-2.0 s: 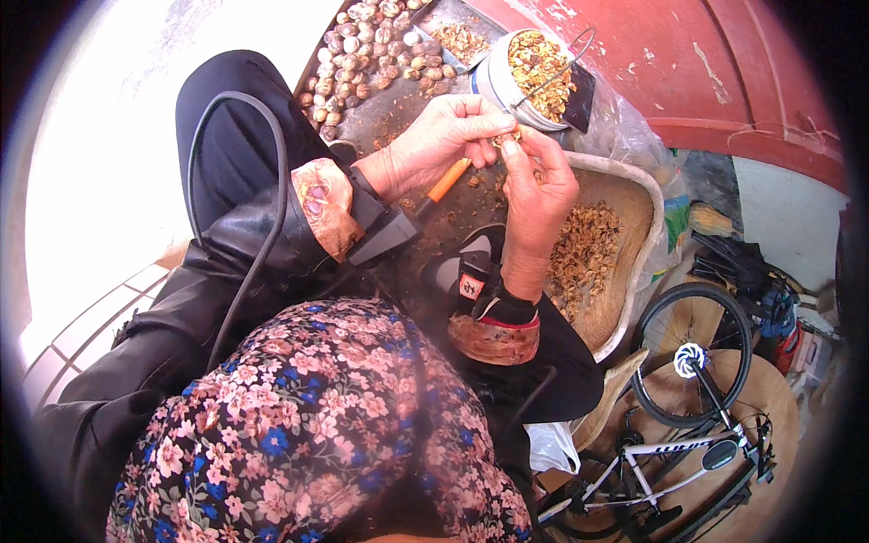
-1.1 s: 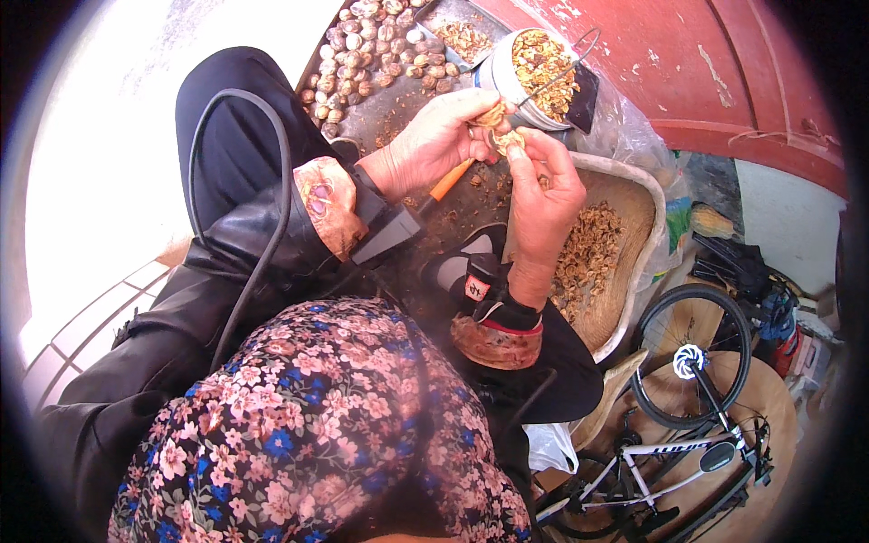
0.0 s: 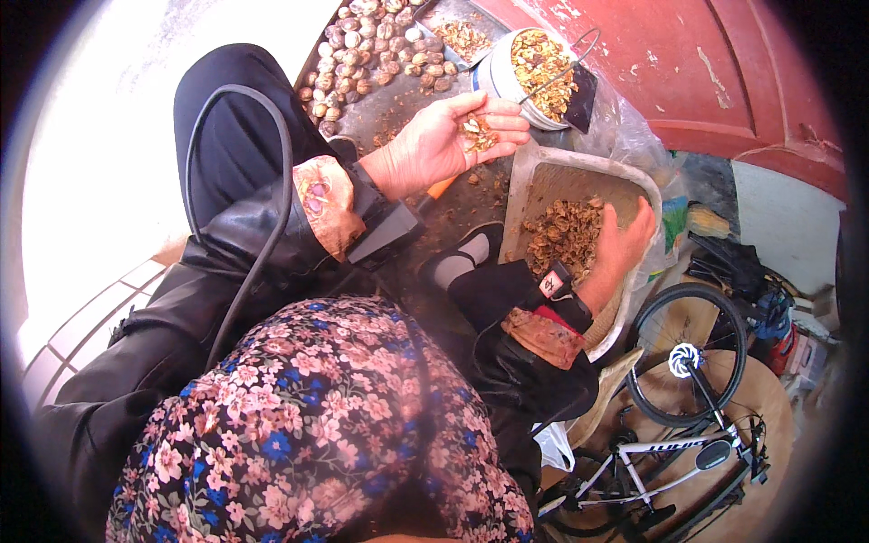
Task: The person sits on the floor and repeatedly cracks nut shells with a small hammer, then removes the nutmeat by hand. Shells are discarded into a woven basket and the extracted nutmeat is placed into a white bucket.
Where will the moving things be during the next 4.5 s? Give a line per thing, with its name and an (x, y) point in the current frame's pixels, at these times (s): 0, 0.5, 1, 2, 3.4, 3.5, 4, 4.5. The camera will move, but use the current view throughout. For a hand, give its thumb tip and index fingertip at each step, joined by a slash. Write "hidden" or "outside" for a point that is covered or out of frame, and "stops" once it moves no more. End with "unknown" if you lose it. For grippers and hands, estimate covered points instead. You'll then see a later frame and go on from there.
cracked walnut with kernel pieces: (478, 133) (481, 134) (480, 136) (491, 155) (457, 146) (457, 148) (505, 152) (480, 167)
left hand: (480, 92)/(517, 111) (477, 86)/(523, 100) (475, 82)/(528, 109) (474, 88)/(519, 122) (459, 79)/(515, 108) (457, 77)/(517, 105) (444, 68)/(513, 92) (435, 56)/(505, 81)
right hand: (619, 199)/(646, 190) (493, 151)/(501, 135) (521, 140)/(523, 127) (467, 152)/(482, 135) (464, 131)/(466, 129) (457, 139)/(459, 135) (519, 135)/(500, 130) (447, 144)/(456, 140)

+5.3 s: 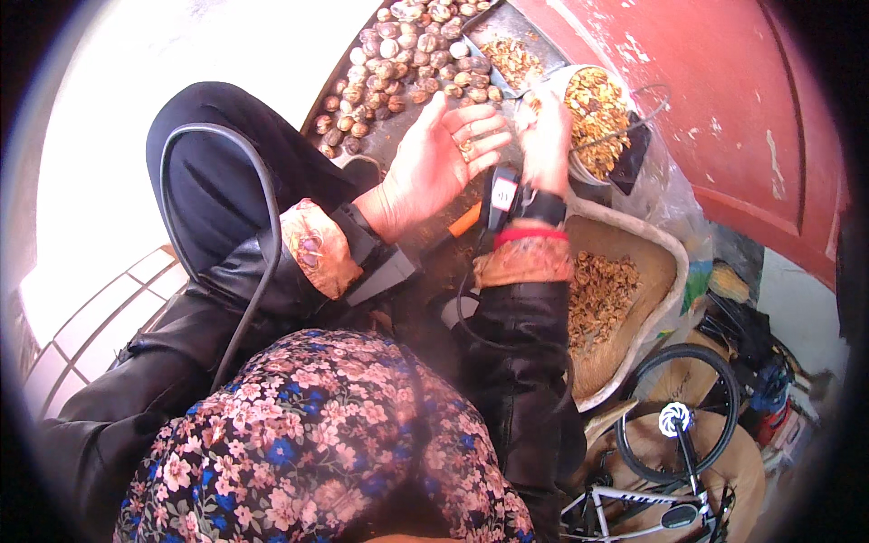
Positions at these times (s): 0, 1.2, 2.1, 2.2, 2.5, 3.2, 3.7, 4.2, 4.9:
small hammer with orange and black handle: (462, 224) (478, 218) (461, 222) (463, 223) (466, 221) (444, 192) (465, 191) (448, 193) (456, 192)
brown walnut: hidden hidden hidden hidden (379, 91) (424, 139) (432, 138) stops
left hand: (440, 92)/(493, 108) (507, 221)/(510, 219) (385, 110)/(386, 95) (385, 111)/(386, 97) (395, 118)/(394, 102) (429, 152)/(430, 130) (435, 151)/(434, 129) stops
right hand: (535, 81)/(535, 86) (677, 120)/(653, 106) (463, 202)/(464, 204) (465, 203)/(465, 204) (479, 194)/(471, 200) (429, 188)/(445, 193) (446, 181)/(463, 187) (429, 186)/(449, 188) (439, 188)/(449, 196)

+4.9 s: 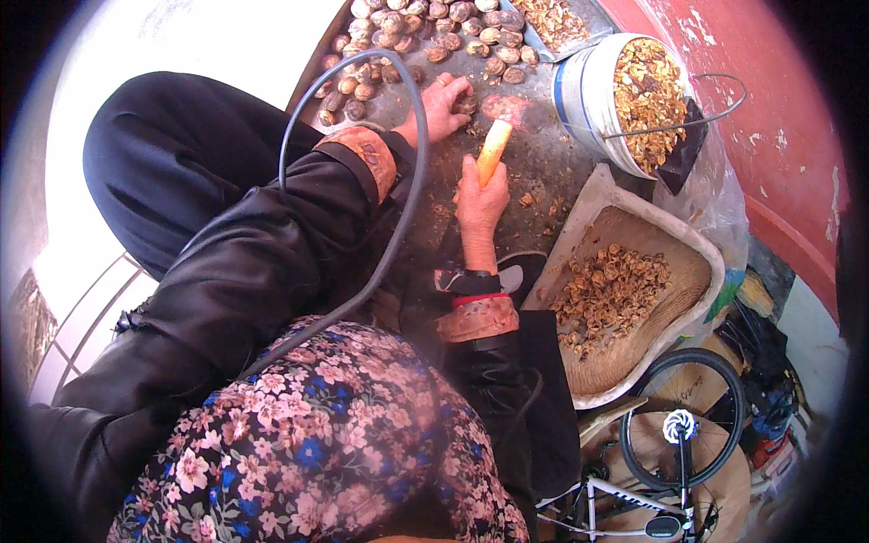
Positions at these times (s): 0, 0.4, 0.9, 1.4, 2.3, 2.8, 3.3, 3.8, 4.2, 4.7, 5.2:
small hammer with orange and black handle: (486, 166) (486, 165) (471, 163) (487, 197) (509, 216) stops
brown walnut: (464, 103) (463, 102) (458, 101) (498, 98) (585, 199) (589, 215) (587, 216) (592, 215) (581, 214) (583, 209) (584, 197)
left hand: (468, 119)/(468, 96) (467, 115)/(467, 93) (466, 116)/(464, 95) (503, 112)/(510, 92) (574, 216)/(595, 189) (584, 215)/(603, 201) (585, 212)/(599, 197) (583, 205)/(601, 197) (579, 208)/(599, 191) (580, 197)/(600, 190) (580, 191)/(599, 182)
right hand: (468, 160)/(479, 169) (465, 159)/(477, 169) (455, 158)/(475, 165) (493, 174)/(494, 183) (606, 206)/(611, 197) (605, 223)/(612, 209) (591, 226)/(607, 211) (603, 231)/(615, 215) (588, 232)/(601, 213) (630, 260)/(646, 255) (576, 209)/(600, 203)

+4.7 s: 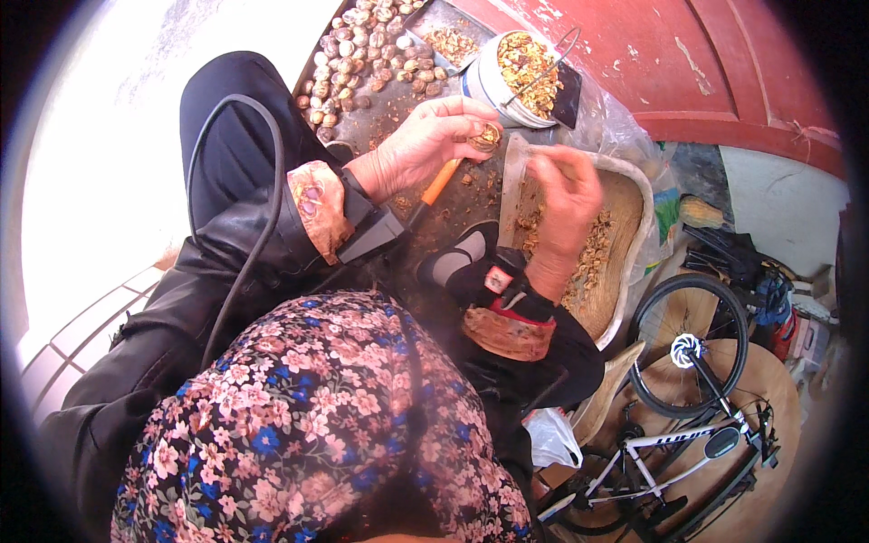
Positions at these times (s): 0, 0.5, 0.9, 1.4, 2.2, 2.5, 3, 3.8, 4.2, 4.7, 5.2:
brown walnut: (486, 136) (484, 128) (488, 131) (487, 138) (483, 129) (484, 130) (468, 135) (458, 124) (463, 132) (472, 136) (473, 140)
left hand: (479, 125)/(494, 117) (477, 121)/(492, 112) (482, 126)/(491, 114) (485, 142)/(492, 125) (476, 124)/(474, 114) (474, 119)/(481, 109) (471, 113)/(486, 119) (456, 98)/(481, 118) (464, 106)/(494, 128) (476, 118)/(481, 126) (479, 132)/(480, 136)
right hand: (543, 160)/(556, 152) (481, 140)/(499, 129) (491, 143)/(506, 129) (499, 143)/(504, 133) (483, 144)/(497, 121) (483, 143)/(497, 120) (486, 141)/(501, 120) (611, 181)/(601, 157) (455, 148)/(475, 116) (460, 148)/(488, 130) (460, 152)/(491, 130)

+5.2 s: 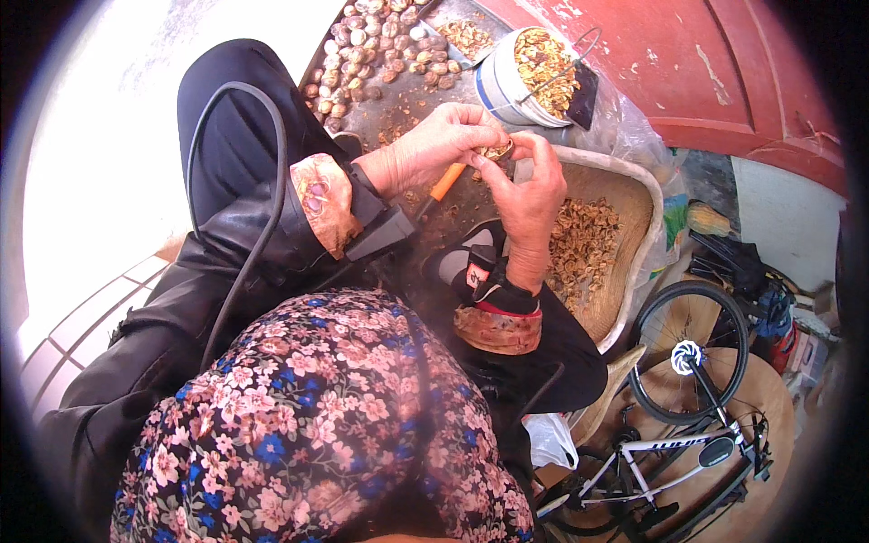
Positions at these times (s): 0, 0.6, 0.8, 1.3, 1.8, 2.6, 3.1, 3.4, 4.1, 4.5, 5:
brown walnut: (496, 148) (500, 147) (499, 144) (499, 141) (503, 141) (496, 146) (496, 148) (500, 152) (516, 150) stops
left hand: (503, 139)/(503, 143) (504, 134)/(504, 142) (501, 127)/(506, 134) (494, 120)/(500, 122) (495, 121)/(502, 128) (497, 127)/(500, 137) (499, 127)/(497, 144) (504, 134)/(497, 155) (506, 134)/(502, 148) (503, 140)/(499, 148) (499, 135)/(509, 143)
right hand: (481, 159)/(514, 139) (488, 158)/(516, 136) (486, 157)/(516, 134) (492, 155)/(520, 130) (496, 154)/(522, 124) (519, 135)/(511, 131) (523, 137)/(513, 133) (525, 138)/(515, 132) (543, 140)/(524, 137) stops

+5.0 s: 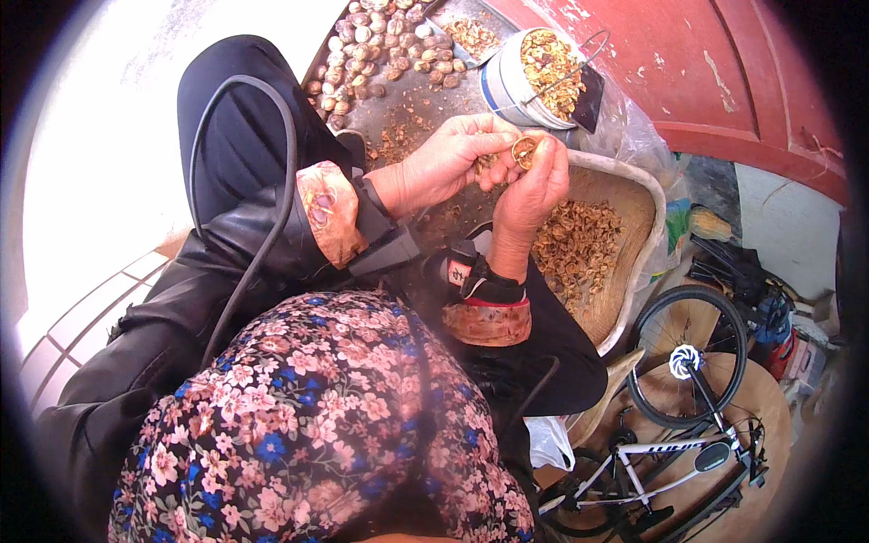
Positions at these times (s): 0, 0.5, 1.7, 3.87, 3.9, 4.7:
brown walnut: (523, 151) (516, 149) (497, 157) (486, 138) (486, 139) (491, 144)
left hand: (509, 137)/(518, 145) (503, 133)/(520, 144) (504, 138)/(499, 137) (488, 110)/(506, 121) (488, 111)/(506, 122) (491, 121)/(508, 129)
right hand: (547, 143)/(527, 139) (540, 141)/(527, 138) (506, 154)/(511, 139) (522, 140)/(518, 137) (513, 140)/(514, 139) (508, 149)/(511, 147)

